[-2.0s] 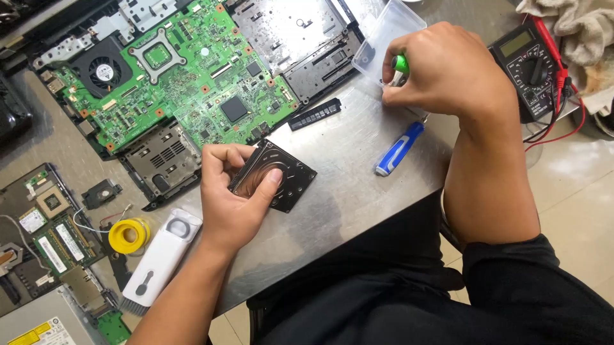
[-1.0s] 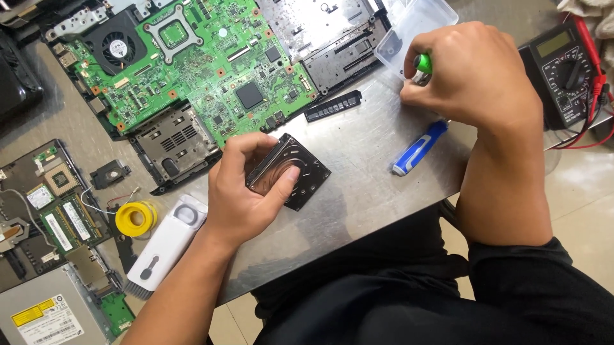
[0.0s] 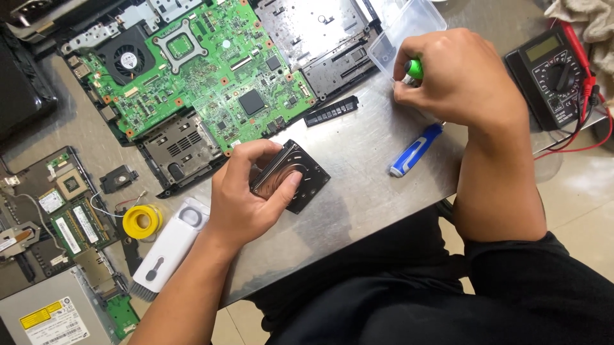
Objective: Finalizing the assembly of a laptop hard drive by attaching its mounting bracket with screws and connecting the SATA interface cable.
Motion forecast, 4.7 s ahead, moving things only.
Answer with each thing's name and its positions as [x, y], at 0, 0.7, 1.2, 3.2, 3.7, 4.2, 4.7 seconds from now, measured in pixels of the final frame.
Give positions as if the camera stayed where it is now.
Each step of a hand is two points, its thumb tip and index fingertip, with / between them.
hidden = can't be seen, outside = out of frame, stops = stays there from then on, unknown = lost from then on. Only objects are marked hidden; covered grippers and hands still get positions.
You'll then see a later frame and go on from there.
silver laptop hard drive: [291, 176] [293, 172] [293, 172] [302, 185] [295, 183] [289, 184] [288, 184]
green-handled screwdriver: [414, 71] [418, 69] [418, 68] [369, 131] [356, 145] [353, 150] [355, 158]
left hand: [294, 175]/[275, 150] [295, 161]/[279, 139] [294, 160]/[273, 127] [290, 171]/[301, 159] [320, 204]/[296, 146] [281, 159]/[278, 141] [280, 158]/[277, 142]
right hand: [404, 87]/[404, 82] [396, 83]/[402, 76] [395, 80]/[401, 74] [339, 137]/[327, 128] [327, 151]/[322, 148] [321, 159]/[324, 151] [333, 164]/[332, 160]

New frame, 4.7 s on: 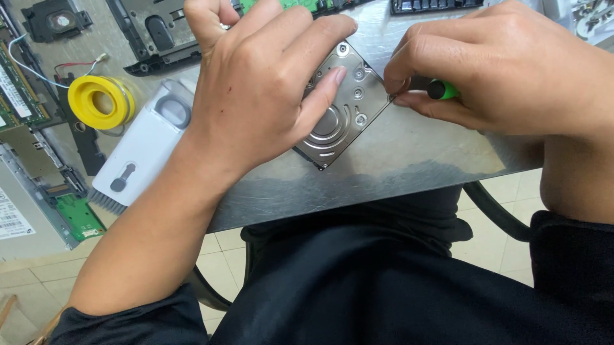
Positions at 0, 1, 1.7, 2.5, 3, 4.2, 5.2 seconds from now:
silver laptop hard drive: [338, 104] [337, 103] [339, 104] [338, 103] [351, 103] [356, 101] [355, 91]
green-handled screwdriver: [444, 90] [442, 93] hidden hidden [532, 44] [451, 91] [465, 84]
left hand: [336, 57]/[343, 26] [339, 59]/[343, 31] [344, 57]/[347, 33] [342, 59]/[345, 35] [366, 122]/[372, 105] [377, 114]/[387, 103] [370, 108]/[388, 94]
right hand: [403, 90]/[407, 83] [395, 89]/[411, 90] [393, 98]/[401, 90] [403, 94]/[405, 77] [569, 80]/[592, 9] [502, 88]/[468, 73] [497, 109]/[487, 80]

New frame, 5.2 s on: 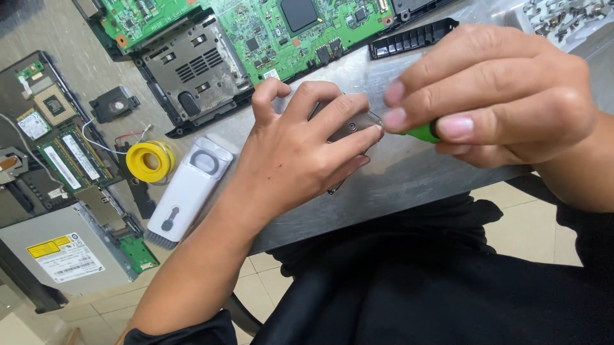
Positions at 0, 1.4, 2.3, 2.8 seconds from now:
silver laptop hard drive: [345, 132] [348, 136] [342, 148] [340, 149]
green-handled screwdriver: [420, 130] [416, 133] [426, 147] [438, 154]
left hand: [361, 144]/[372, 133] [366, 152]/[371, 138] [357, 145]/[360, 108] [357, 144]/[361, 111]
right hand: [450, 146]/[435, 127] [453, 171]/[427, 128] [442, 180]/[453, 138] [419, 174]/[470, 157]

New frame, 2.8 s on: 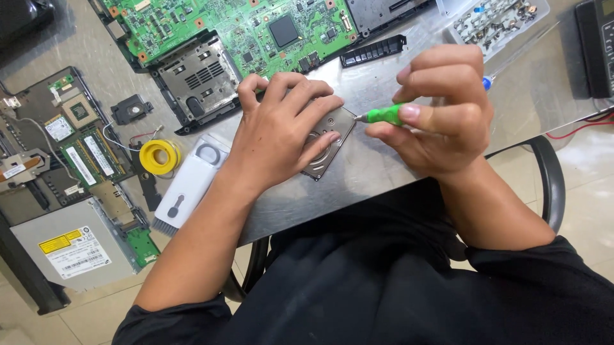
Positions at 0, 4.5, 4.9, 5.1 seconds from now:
silver laptop hard drive: [322, 135] [365, 117] stops
green-handled screwdriver: [387, 115] hidden outside outside
left hand: [336, 131]/[336, 102] [342, 120]/[339, 121] [343, 116]/[339, 115] [342, 116]/[339, 115]

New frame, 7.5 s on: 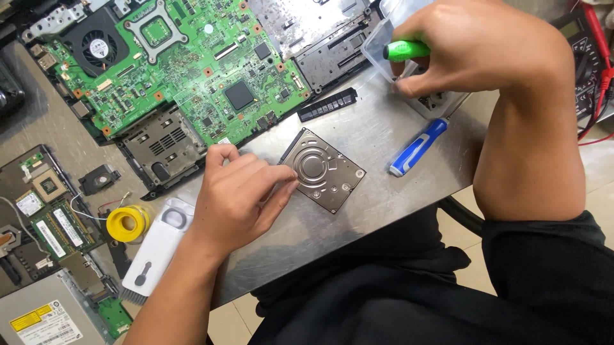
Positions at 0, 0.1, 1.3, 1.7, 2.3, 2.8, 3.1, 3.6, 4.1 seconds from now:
silver laptop hard drive: [322, 171] [322, 171] [318, 169] [313, 171] stops
green-handled screwdriver: [408, 50] [406, 51] [371, 125] [345, 138] [344, 133] [343, 135] [339, 139] [341, 141] [337, 134]
left hand: [294, 176]/[290, 179] [294, 177]/[289, 180] [308, 198]/[302, 166] [304, 205]/[290, 141] [310, 203]/[270, 131] [313, 201]/[260, 136] [315, 204]/[262, 136] [314, 203]/[265, 136] [312, 206]/[269, 134]
right hand: [408, 84]/[430, 69] [406, 89]/[425, 71] [369, 138]/[349, 128] [351, 142]/[324, 130] [349, 133]/[324, 127] [356, 129]/[319, 128] [348, 132]/[316, 132] [345, 133]/[319, 138] [333, 157]/[318, 131]

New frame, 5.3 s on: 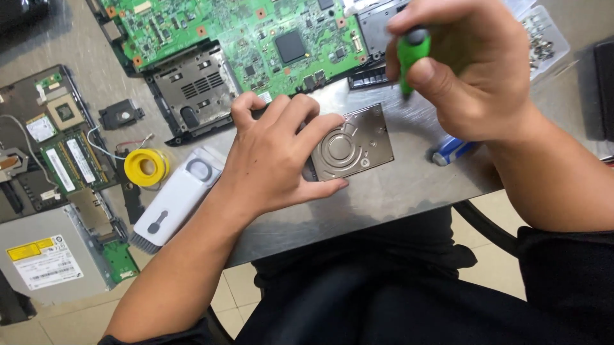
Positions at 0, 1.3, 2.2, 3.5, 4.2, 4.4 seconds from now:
green-handled screwdriver: [412, 59] [395, 94] [377, 101] [369, 100] [381, 101] [370, 95]
right hand: [418, 65]/[405, 24] [408, 106]/[412, 67] [407, 114]/[404, 90] [390, 113]/[401, 91] [389, 129]/[407, 92] [392, 110]/[399, 86]

